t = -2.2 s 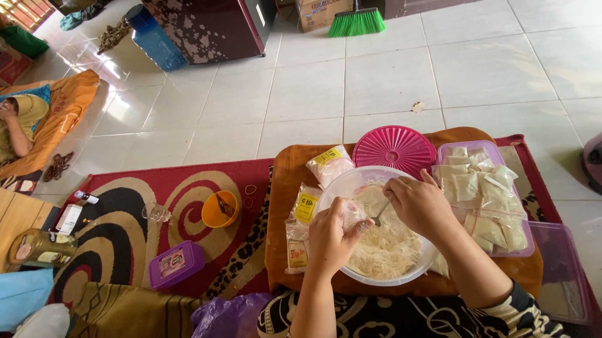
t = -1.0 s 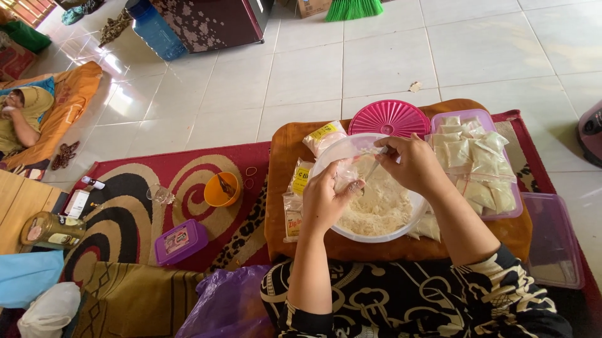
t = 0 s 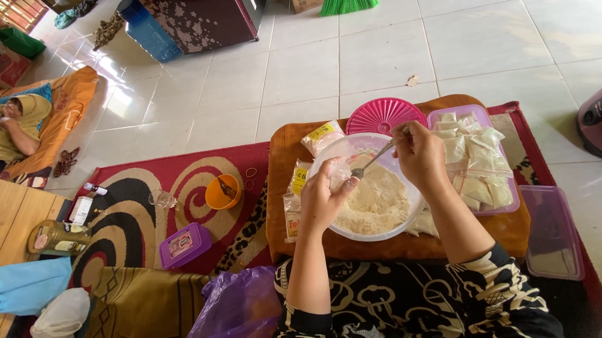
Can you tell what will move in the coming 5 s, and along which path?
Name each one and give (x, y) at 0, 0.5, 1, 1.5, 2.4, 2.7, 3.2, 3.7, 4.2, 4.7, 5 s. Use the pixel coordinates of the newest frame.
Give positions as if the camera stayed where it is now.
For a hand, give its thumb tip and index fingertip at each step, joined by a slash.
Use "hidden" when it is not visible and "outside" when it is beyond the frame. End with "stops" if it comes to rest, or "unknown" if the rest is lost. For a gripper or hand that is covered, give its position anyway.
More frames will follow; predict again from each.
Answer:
metal spoon: (375, 158) (398, 136) (366, 172) (397, 147) (367, 174) (392, 162) (399, 156) (371, 177) (359, 181) (374, 168) (407, 151)
left hand: (358, 178)/(343, 161) (363, 184)/(344, 166) (361, 180)/(341, 170) (346, 172)/(343, 167) (352, 175)/(339, 173) (353, 177)/(340, 171) (367, 185)/(343, 176) (359, 179)/(343, 169) (350, 177)/(340, 167) (355, 178)/(340, 166) (362, 181)/(345, 164)
right hand: (399, 134)/(392, 135) (439, 115)/(435, 113) (386, 166)/(388, 167) (433, 132)/(433, 132) (380, 156)/(376, 169) (421, 147)/(408, 151) (438, 142)/(428, 146) (397, 186)/(391, 184) (368, 175)/(366, 172) (389, 156)/(384, 154) (435, 136)/(431, 137)

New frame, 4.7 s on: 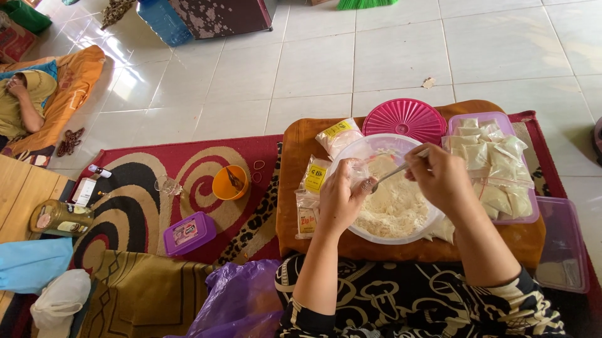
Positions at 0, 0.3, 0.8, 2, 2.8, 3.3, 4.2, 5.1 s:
metal spoon: (395, 171) (433, 155) (396, 173) (379, 193) (433, 152) (388, 180) (392, 172) (429, 152)
left hand: (375, 180)/(359, 167) (384, 184)/(366, 165) (383, 185)/(369, 166) (373, 177)/(358, 155) (377, 185)/(363, 155) (376, 184)/(361, 154) (367, 175)/(355, 148) (370, 180)/(350, 148)
right hand: (412, 160)/(406, 157) (465, 142)/(461, 143) (421, 168)/(417, 165) (389, 177)/(388, 178) (479, 136)/(475, 140) (407, 182)/(402, 176) (405, 160)/(401, 158) (472, 137)/(465, 138)

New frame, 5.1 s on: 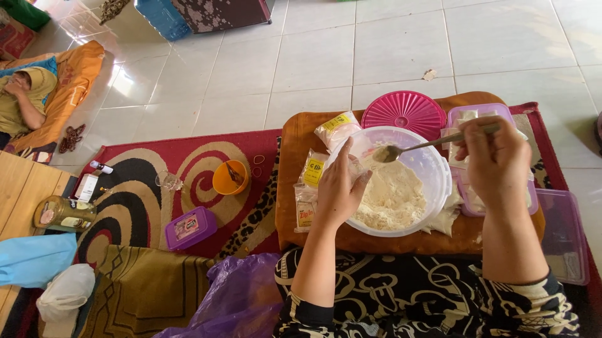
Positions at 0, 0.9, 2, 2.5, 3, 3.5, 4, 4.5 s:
metal spoon: (428, 145) (399, 165) (420, 153) (414, 148) (389, 169) (396, 174) (393, 179) (430, 149)
right hand: (472, 129)/(465, 130) (439, 172)/(436, 175) (449, 134)/(444, 138) (447, 136)/(445, 134) (418, 176)/(415, 174) (404, 162)/(402, 158) (401, 161)/(403, 163) (473, 131)/(465, 135)

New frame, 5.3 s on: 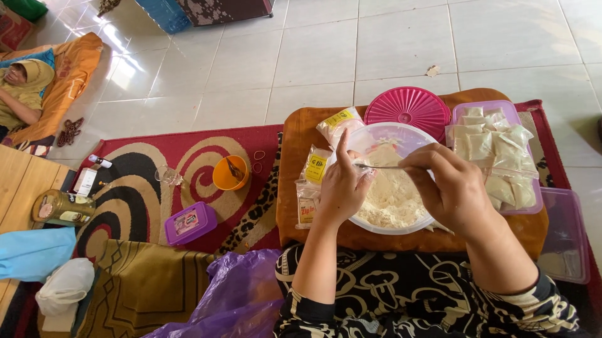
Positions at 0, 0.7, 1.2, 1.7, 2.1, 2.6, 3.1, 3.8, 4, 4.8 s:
metal spoon: (388, 167) (386, 172) (417, 150) (397, 182) hidden hidden hidden hidden hidden hidden
small clear zip bag with flour: (362, 168) (361, 169) (361, 167) (360, 166) (361, 168) (378, 169) (379, 171) (377, 172) (377, 178) (378, 177)
left hand: (372, 172)/(345, 132) (371, 171)/(341, 131) (370, 170)/(341, 132) (372, 174)/(342, 133) (372, 174)/(343, 134) (370, 168)/(369, 166) (369, 168)/(369, 169) stops
right hand: (412, 168)/(406, 163) (413, 179)/(408, 175) (436, 145)/(434, 142) (395, 162)/(392, 148) (371, 167)/(373, 171) (393, 160)/(392, 163) (391, 163)/(392, 167) (392, 163)/(394, 167) (391, 165)/(394, 168) (391, 173)/(393, 174)

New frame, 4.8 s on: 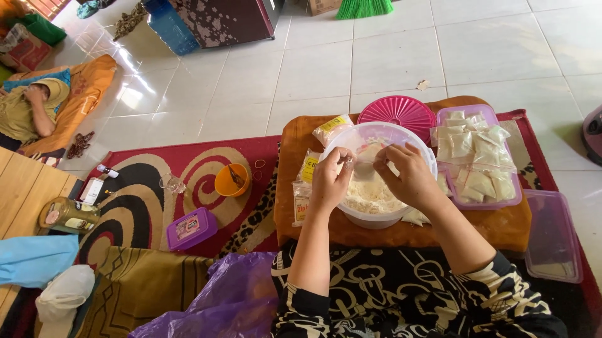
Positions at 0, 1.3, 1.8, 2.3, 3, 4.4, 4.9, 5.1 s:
small clear zip bag with flour: (364, 166) (363, 169) (365, 170) (368, 164) (366, 167) (360, 168) (383, 143) (468, 137)
left hand: (354, 158)/(353, 161) (360, 166)/(346, 155) (365, 170)/(347, 164) (358, 164)/(338, 164) (363, 165)/(341, 158) (358, 167)/(344, 156) (342, 156)/(328, 147) (344, 156)/(333, 146)
right hand: (376, 162)/(378, 164) (370, 166)/(373, 164) (368, 169)/(372, 166) (381, 160)/(381, 158) (375, 162)/(375, 163) (368, 165)/(368, 163) (406, 139)/(402, 132) (494, 131)/(495, 132)

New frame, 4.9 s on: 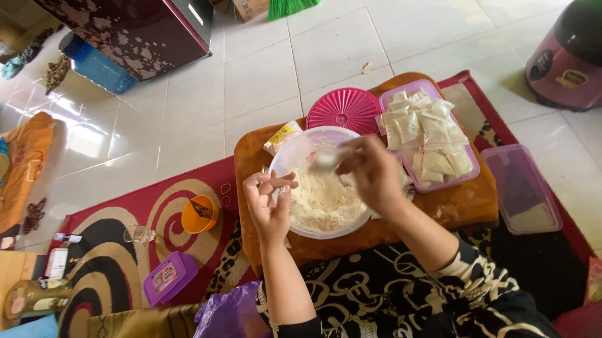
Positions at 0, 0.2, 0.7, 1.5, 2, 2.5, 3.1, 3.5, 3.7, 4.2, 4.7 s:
small clear zip bag with flour: (326, 161) (409, 134) (390, 159) hidden hidden hidden hidden hidden hidden hidden hidden
pack of zip bags with red and yellow label: (261, 232) (261, 232) (261, 232) (261, 232) (253, 248) (257, 287) (262, 240) stops
small empty clear zip bag: hidden hidden hidden hidden hidden hidden (315, 243) (301, 198) (303, 173) (310, 163) (316, 167)
left hand: (289, 184)/(271, 178) (291, 184)/(276, 176) (291, 183)/(284, 181) (264, 246)/(244, 241) (270, 248)/(246, 239) (275, 280)/(250, 272) (281, 243)/(248, 237) (314, 206)/(271, 169) (306, 178)/(290, 159) (297, 170)/(285, 171) (315, 168)/(284, 144)
right hand: (348, 151)/(342, 145) (432, 122)/(434, 123) (375, 187)/(370, 169) (357, 198)/(353, 188) (335, 204)/(330, 204) (273, 273)/(259, 272) (323, 221)/(319, 222) (301, 183)/(300, 182) (318, 170)/(312, 153) (330, 163)/(332, 152) (336, 162)/(336, 147)

